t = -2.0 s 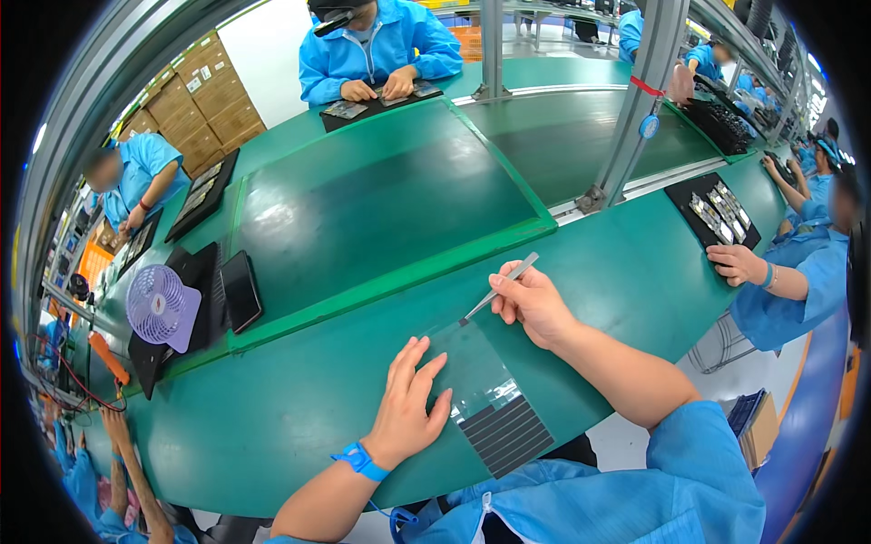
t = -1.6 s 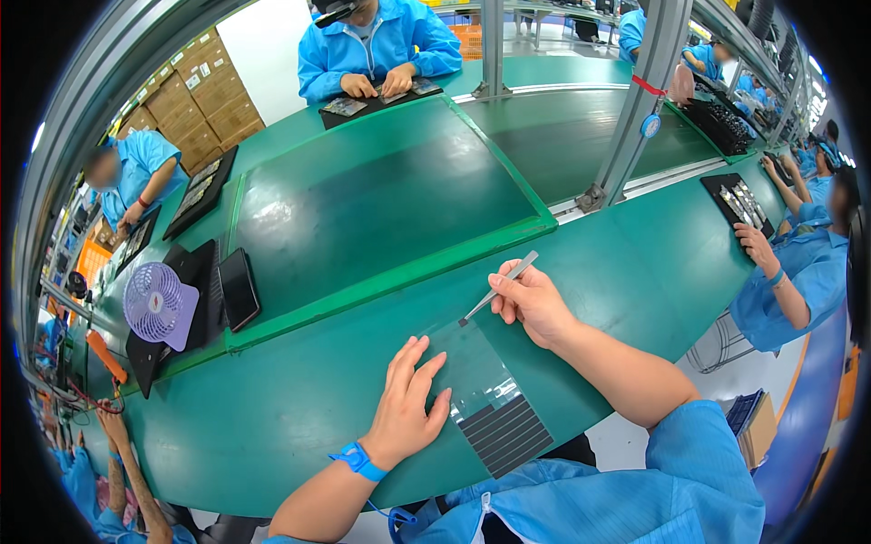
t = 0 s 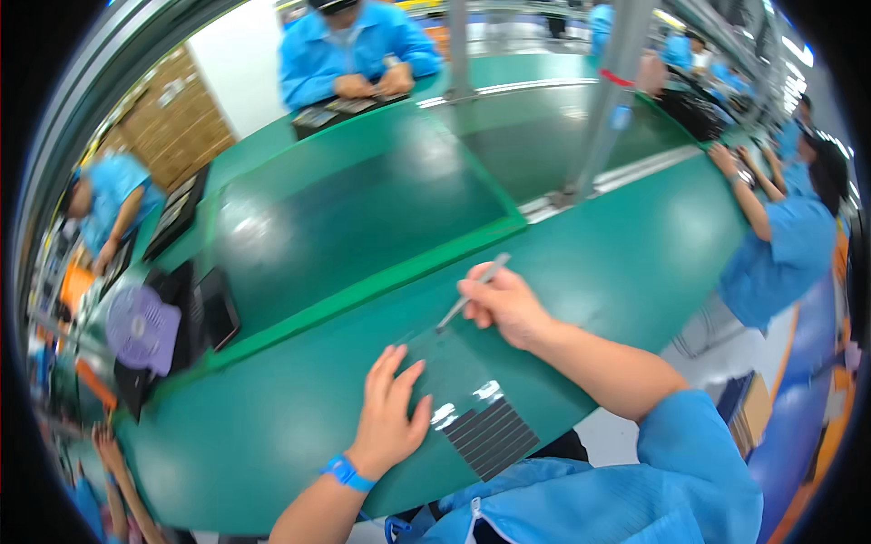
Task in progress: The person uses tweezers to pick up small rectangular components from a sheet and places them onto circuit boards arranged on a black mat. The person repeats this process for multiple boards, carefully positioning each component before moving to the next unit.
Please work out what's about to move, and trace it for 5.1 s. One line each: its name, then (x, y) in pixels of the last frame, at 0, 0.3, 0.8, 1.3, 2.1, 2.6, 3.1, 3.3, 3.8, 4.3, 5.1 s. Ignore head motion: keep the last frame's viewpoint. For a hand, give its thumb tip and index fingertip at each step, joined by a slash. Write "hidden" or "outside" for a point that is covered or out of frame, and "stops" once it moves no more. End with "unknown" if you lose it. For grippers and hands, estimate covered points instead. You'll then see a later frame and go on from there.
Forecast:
metal tweezers: (475, 290) (475, 280) (484, 246) (482, 257) (479, 264) (477, 269) (480, 268) (472, 269) (482, 268) (519, 221) (514, 232)
black mat with three circuit boards: (350, 109) (350, 109) (350, 109) (350, 109) (350, 109) (350, 109) (350, 109) (350, 109) (350, 109) (350, 109) (348, 227)
small black rectangular pad: (440, 329) (434, 317) (441, 274) (442, 285) (435, 291) (434, 298) (439, 299) (430, 299) (439, 298) (475, 227) (463, 261)
left hand: (420, 401)/(416, 366) (412, 404)/(409, 370) (405, 388)/(395, 355) (429, 416)/(435, 379) (409, 401)/(407, 369) unknown
right hand: (461, 283)/(464, 285) (464, 270)/(469, 272) (475, 237)/(481, 245) (470, 247)/(476, 253) (470, 256)/(474, 264) (467, 258)/(473, 267) (469, 260)/(475, 266) (465, 260)/(471, 263) (479, 252)/(486, 259) (523, 203)/(526, 215) (510, 218)/(510, 229)

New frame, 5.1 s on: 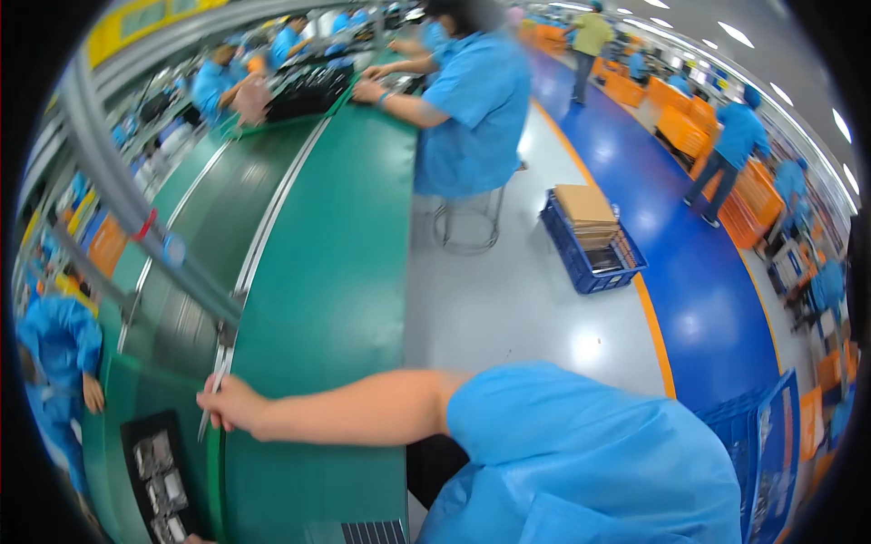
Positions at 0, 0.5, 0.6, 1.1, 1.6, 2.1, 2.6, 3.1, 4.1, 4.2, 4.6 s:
metal tweezers: (212, 398) (208, 445) (216, 460) (221, 467) (224, 468) (225, 467) (225, 468) (226, 467) (240, 488) stops
black mat with three circuit boards: (163, 490) outside outside outside stops
small black rectangular pad: (205, 463) (216, 486) (234, 506) (246, 512) (249, 512) (249, 512) (249, 512) (249, 512) (242, 522) stops
left hand: (206, 540)/outside outside outside outside/(265, 540) (302, 528)/(268, 520) stops
right hand: (199, 394)/(208, 399) (193, 439)/(206, 439) (202, 457)/(215, 453) (209, 470)/(218, 460) (211, 472)/(220, 461) (212, 470)/(219, 459) (214, 473)/(219, 460) (214, 473)/(221, 460) (238, 499)/(230, 487) (237, 500)/(230, 488) (243, 504)/(236, 492)

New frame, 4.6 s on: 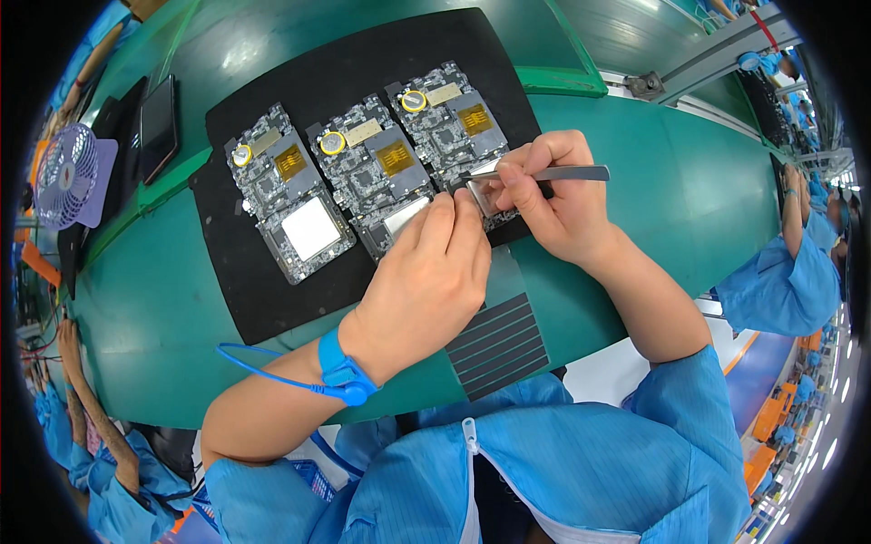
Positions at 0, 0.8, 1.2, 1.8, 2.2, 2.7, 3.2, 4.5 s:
metal tweezers: (540, 174) (552, 277) (552, 271) (463, 160) (462, 167) (463, 169) (465, 244) (548, 274)
small black rectangular pad: hidden (477, 302) (479, 301) (389, 215) (390, 221) (390, 219) hidden (387, 219)
left hand: (464, 260)/(469, 219) (458, 361)/(467, 331) (459, 360)/(468, 332) (390, 287)/(386, 252) (387, 279)/(381, 249) (386, 278)/(380, 248) (392, 283)/(392, 253) (437, 361)/(450, 335)
right hand: (498, 173)/(521, 163) (534, 276)/(549, 264) (536, 268)/(551, 258) (449, 147)/(465, 142) (438, 158)/(458, 148) (437, 160)/(460, 149) (423, 232)/(444, 214) (530, 273)/(548, 261)

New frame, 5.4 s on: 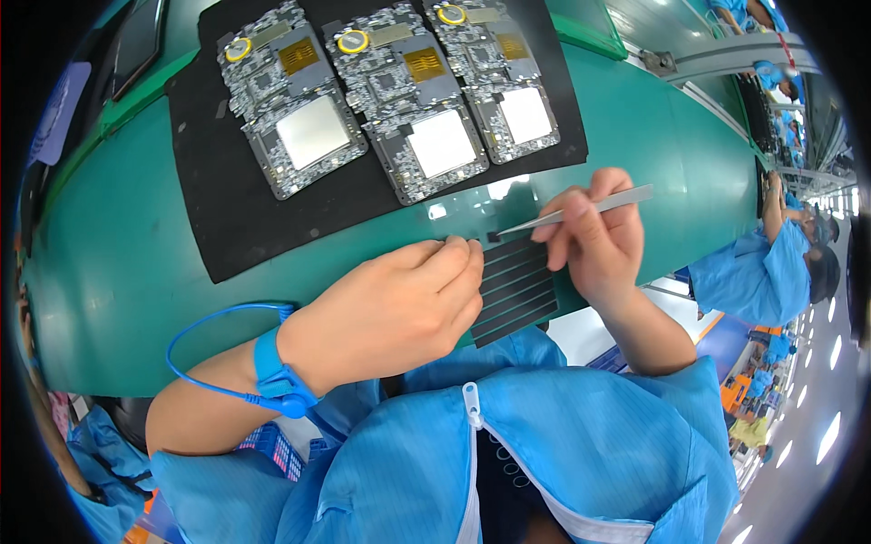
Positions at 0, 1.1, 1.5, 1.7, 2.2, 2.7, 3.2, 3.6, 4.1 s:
metal tweezers: (574, 212) (372, 54) (376, 54) (375, 53) (386, 59) (376, 77) (386, 84) (403, 76) (668, 125)
small black rectangular pad: (493, 237) (291, 126) stops
left hand: (441, 306)/(457, 278) (293, 194)/(288, 164) (293, 195)/(291, 164) (295, 195)/(290, 165) (301, 201)/(292, 169) (287, 188)/(278, 166) (286, 184)/(284, 162) (303, 188)/(303, 163) (189, 197)/(184, 170)
right hand: (579, 193)/(589, 190) (347, 40)/(367, 40) (348, 44)/(369, 38) (346, 43)/(368, 38) (345, 61)/(375, 50) (332, 92)/(360, 74) (337, 97)/(364, 82) (360, 76)/(389, 59) (654, 93)/(636, 81)

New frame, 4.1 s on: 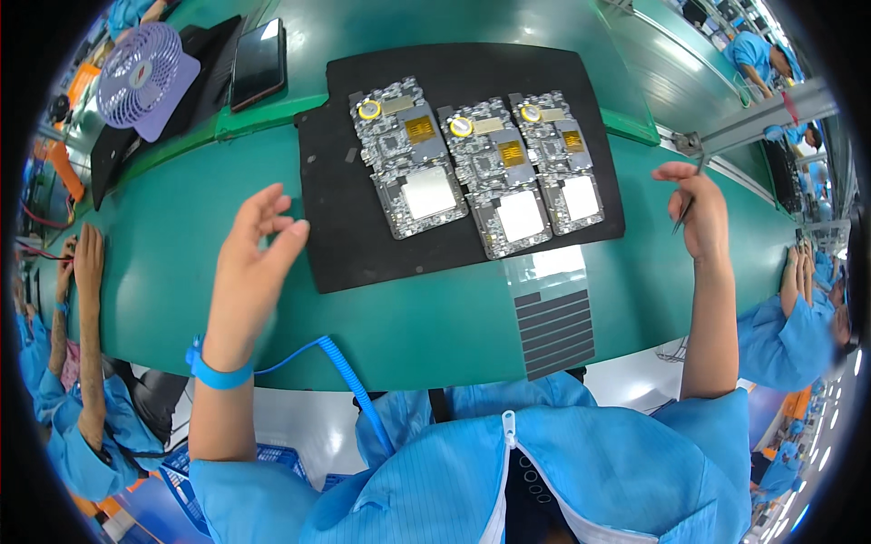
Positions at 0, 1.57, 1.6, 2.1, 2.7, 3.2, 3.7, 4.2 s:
metal tweezers: (689, 199) (566, 263) (567, 264) (562, 265) (563, 265) (597, 128) (607, 155) (600, 159)
small black rectangular pad: hidden (491, 286) (491, 286) (491, 286) (495, 287) (545, 125) (566, 152) (551, 154)
left hand: (298, 217)/(293, 194) (460, 315)/(480, 294) (460, 315)/(479, 294) (460, 317)/(479, 296) (463, 316)/(482, 295) (502, 301)/(526, 239) (519, 307)/(551, 234) (493, 244)/(507, 188)
right hand: (677, 171)/(663, 161) (576, 241)/(563, 258) (567, 244)/(560, 258) (554, 249)/(555, 258) (565, 245)/(564, 243) (619, 117)/(609, 126) (626, 140)/(618, 152) (616, 144)/(611, 160)

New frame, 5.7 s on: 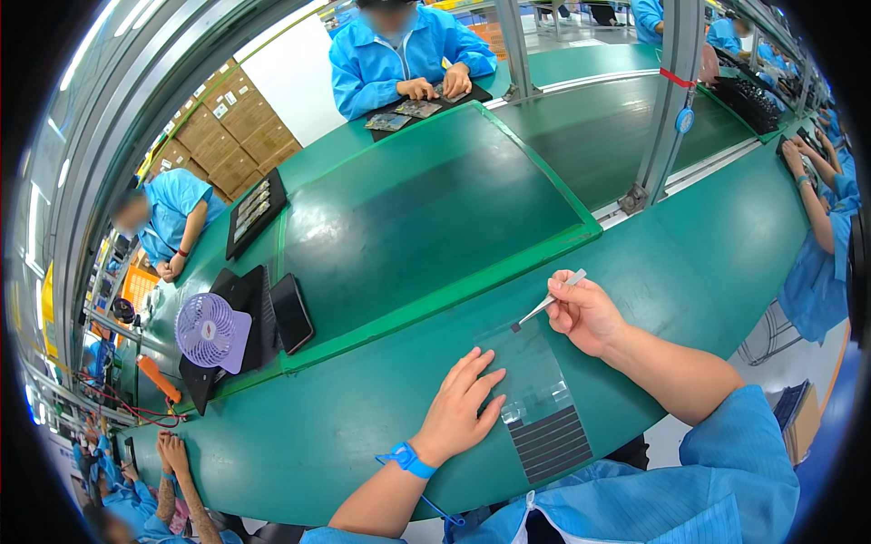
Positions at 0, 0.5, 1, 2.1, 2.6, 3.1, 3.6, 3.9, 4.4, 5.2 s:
metal tweezers: (553, 296) (552, 297) (551, 298) (583, 251) (579, 250) (578, 266) (552, 295) (550, 292) (551, 299) (554, 298)
black mat with three circuit boards: (425, 110) (425, 110) (425, 110) (425, 110) (410, 183) (464, 341) stops
small black rectangular pad: (516, 328) (515, 328) (515, 331) (543, 269) (539, 266) (534, 294) (508, 332) stops
right hand: (554, 278)/(561, 287) (554, 279)/(560, 286) (553, 279)/(559, 287) (588, 230)/(590, 237) (585, 227)/(589, 235) (580, 246)/(592, 257) (545, 281)/(556, 281) (543, 278)/(553, 280) (547, 280)/(556, 280) (548, 282)/(563, 284)

